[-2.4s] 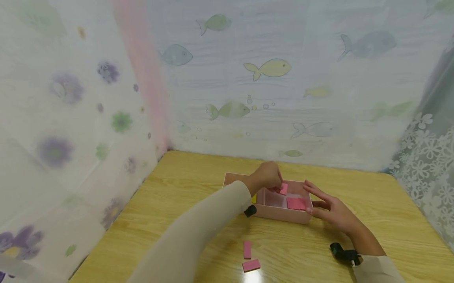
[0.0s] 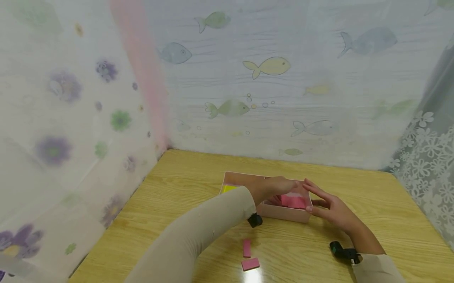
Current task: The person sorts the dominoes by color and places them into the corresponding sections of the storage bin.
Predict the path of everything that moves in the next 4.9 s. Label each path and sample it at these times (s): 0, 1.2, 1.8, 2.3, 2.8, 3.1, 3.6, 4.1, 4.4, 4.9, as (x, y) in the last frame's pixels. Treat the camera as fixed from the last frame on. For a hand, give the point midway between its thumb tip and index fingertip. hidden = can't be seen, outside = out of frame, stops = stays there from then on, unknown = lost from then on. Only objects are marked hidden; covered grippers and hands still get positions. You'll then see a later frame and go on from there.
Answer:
pink domino: (247, 248) (247, 248) (247, 248) (247, 248) (247, 248) (247, 246) (246, 243) (247, 242) (245, 235) (244, 231)
pink domino: (250, 264) (250, 264) (250, 264) (250, 264) (250, 264) (250, 264) (250, 264) (252, 257) (251, 246) (248, 242)

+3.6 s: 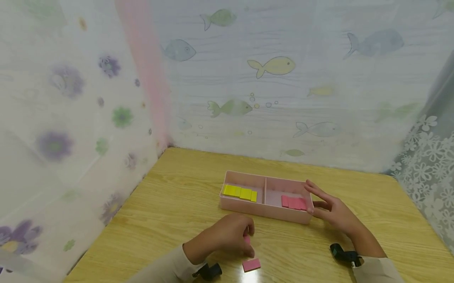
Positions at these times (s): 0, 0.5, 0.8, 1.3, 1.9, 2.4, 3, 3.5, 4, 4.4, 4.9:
pink domino: (247, 243) (248, 241) (246, 234) (245, 230) (244, 228) (245, 228) (248, 230) (251, 230) (257, 224) (264, 219) (269, 213)
pink domino: (251, 265) (252, 256) (251, 246) (249, 242) (242, 241) stops
left hand: (251, 248) (251, 245) (249, 236) (245, 233) (243, 228) (244, 228) (245, 227) (249, 227) (255, 223) (261, 216) (266, 209)

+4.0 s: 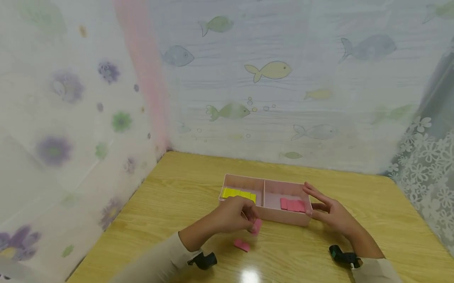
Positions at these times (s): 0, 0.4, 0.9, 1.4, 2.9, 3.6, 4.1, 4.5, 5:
pink domino: (256, 226) (263, 221) (268, 215) (271, 200) (280, 194) (279, 200) (275, 202) (270, 202) (278, 203)
left hand: (254, 225) (260, 219) (265, 212) (270, 197) (277, 193) (273, 193) (287, 183) (290, 183) (304, 196)

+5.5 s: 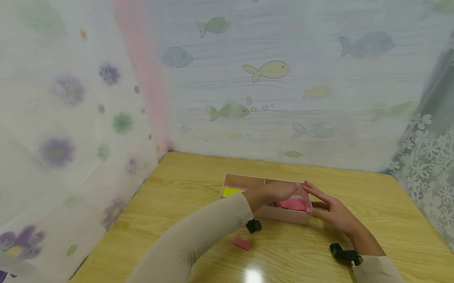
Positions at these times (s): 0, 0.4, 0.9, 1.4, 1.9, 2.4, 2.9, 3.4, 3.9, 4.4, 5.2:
left hand: (307, 198) (306, 197) (299, 186) (275, 188) (261, 198) (256, 215) (252, 231) (248, 235) (248, 238) (245, 242) (244, 239)

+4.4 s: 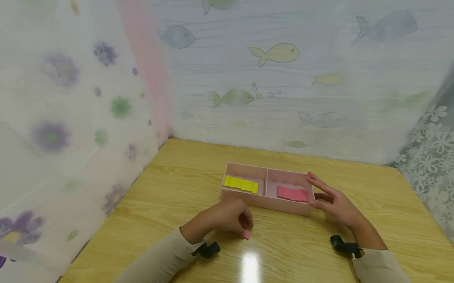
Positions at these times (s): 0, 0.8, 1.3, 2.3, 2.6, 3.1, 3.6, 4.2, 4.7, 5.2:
pink domino: (244, 233) (245, 229) (246, 228) (249, 221) (255, 219) (265, 207) (268, 195) (266, 184) (271, 180) (273, 180)
left hand: (246, 233) (245, 230) (245, 229) (247, 221) (252, 218) (262, 208) (266, 196) (267, 182) (270, 180) (273, 179)

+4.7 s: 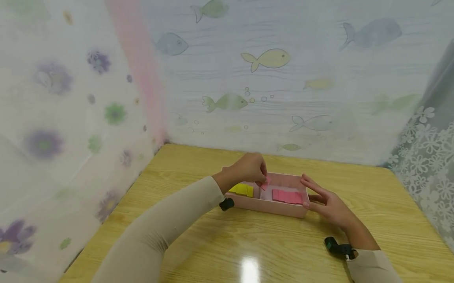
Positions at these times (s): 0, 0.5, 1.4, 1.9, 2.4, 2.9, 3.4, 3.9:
pink domino: (265, 182) (267, 183) (269, 188) (269, 189) (266, 193) (266, 193) stops
left hand: (264, 182) (267, 181) (266, 183) (267, 183) (271, 178) (287, 172) stops

